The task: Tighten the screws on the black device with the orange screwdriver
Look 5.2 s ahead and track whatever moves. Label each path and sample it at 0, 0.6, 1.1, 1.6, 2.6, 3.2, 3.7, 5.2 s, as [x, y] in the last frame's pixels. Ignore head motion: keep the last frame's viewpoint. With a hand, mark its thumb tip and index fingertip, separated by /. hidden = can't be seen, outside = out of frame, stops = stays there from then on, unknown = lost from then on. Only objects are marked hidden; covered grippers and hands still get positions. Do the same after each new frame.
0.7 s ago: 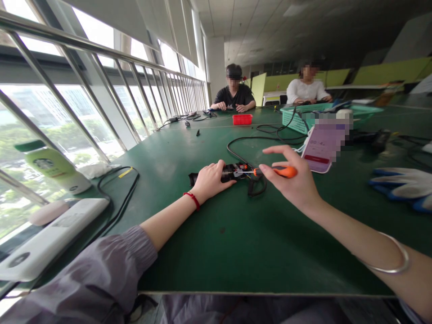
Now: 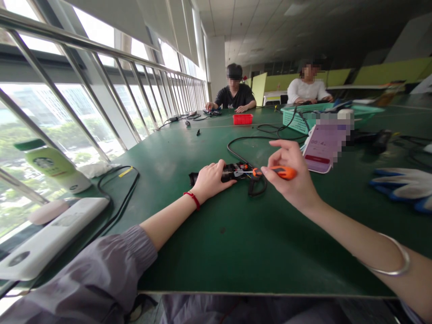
right hand: [262, 170]/[267, 149] [263, 167]/[267, 155] [262, 168]/[270, 148] [261, 168]/[262, 163] [264, 169]/[275, 144] [260, 169]/[265, 156] [261, 170]/[264, 162] [274, 163]/[273, 170]

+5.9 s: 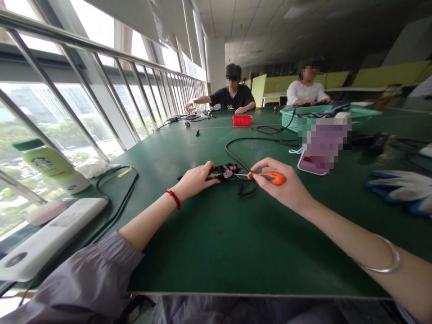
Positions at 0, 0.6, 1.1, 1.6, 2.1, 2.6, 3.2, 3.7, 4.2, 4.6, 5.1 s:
orange and black screwdriver: [262, 177] [243, 194] [244, 195] [244, 190] [264, 159] [251, 172] [249, 173] stops
black corded device: [215, 174] [160, 167] [148, 168] [144, 158] [231, 184] [226, 176] stops
left hand: [219, 181]/[215, 171] [168, 173]/[159, 174] [155, 173]/[146, 165] [152, 157]/[147, 149] [236, 193]/[236, 171] [221, 176]/[219, 168] [167, 167]/[171, 165] [169, 170]/[173, 171] [170, 170]/[172, 171] stops
right hand: [255, 177]/[253, 176] [245, 207]/[236, 201] [247, 209]/[237, 202] [244, 200]/[237, 193] [263, 175]/[255, 159] [249, 191]/[244, 172] [250, 194]/[242, 175] stops

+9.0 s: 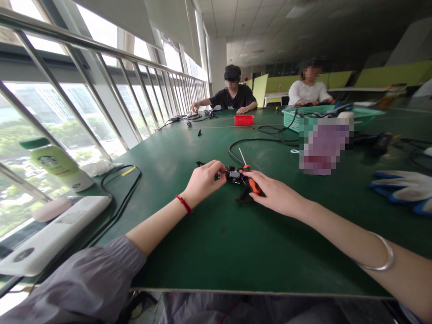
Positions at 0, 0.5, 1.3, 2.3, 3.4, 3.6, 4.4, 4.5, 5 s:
orange and black screwdriver: [250, 175] [249, 174] [248, 176] [247, 176] [246, 177] [246, 176] [248, 175] [251, 169] [267, 163]
left hand: [221, 175]/[224, 174] [224, 175]/[228, 174] [226, 174]/[229, 175] [228, 175]/[230, 176] [234, 180]/[233, 178] [234, 180]/[233, 179] [228, 181]/[225, 166] [228, 181]/[224, 168] [231, 185]/[220, 177]
right hand: [251, 193]/[243, 173] [252, 192]/[243, 174] [250, 195]/[241, 176] [250, 196]/[240, 176] [248, 195]/[237, 181] [246, 195]/[237, 182] [257, 186]/[247, 176] [260, 177]/[253, 171] [274, 162]/[271, 156]

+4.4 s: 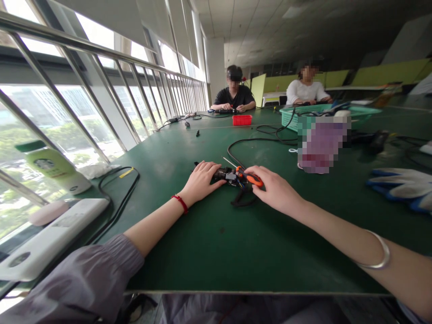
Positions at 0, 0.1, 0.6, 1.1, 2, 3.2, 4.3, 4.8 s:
orange and black screwdriver: [246, 175] [249, 169] [264, 163] [260, 164] [264, 163] [266, 173] [267, 179] [267, 180]
left hand: [226, 181]/[223, 166] [226, 181]/[222, 168] [229, 185]/[218, 177] [229, 185]/[219, 177] stops
right hand: [255, 186]/[245, 176] [258, 177]/[250, 170] [271, 161]/[267, 155] [267, 163]/[265, 157] [269, 162]/[269, 150] [257, 179]/[266, 151] [259, 175]/[271, 151] [259, 176]/[270, 146]

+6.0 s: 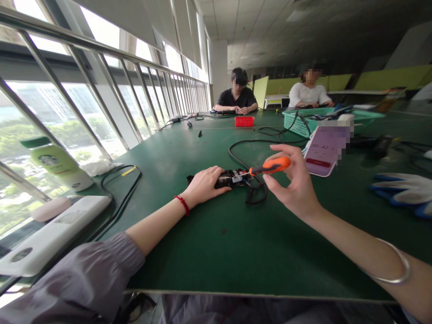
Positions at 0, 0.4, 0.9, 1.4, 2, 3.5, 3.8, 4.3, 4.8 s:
orange and black screwdriver: [266, 168] [267, 171] [271, 178] [271, 178] [270, 178] [271, 176] [271, 173] [271, 175] [269, 167]
right hand: [263, 178]/[271, 152] [264, 177]/[272, 150] [263, 173]/[265, 164] [260, 175]/[261, 164] [262, 173]/[269, 150] [264, 170]/[268, 158] [264, 173]/[270, 155] [263, 170]/[265, 157] [263, 172]/[274, 146]

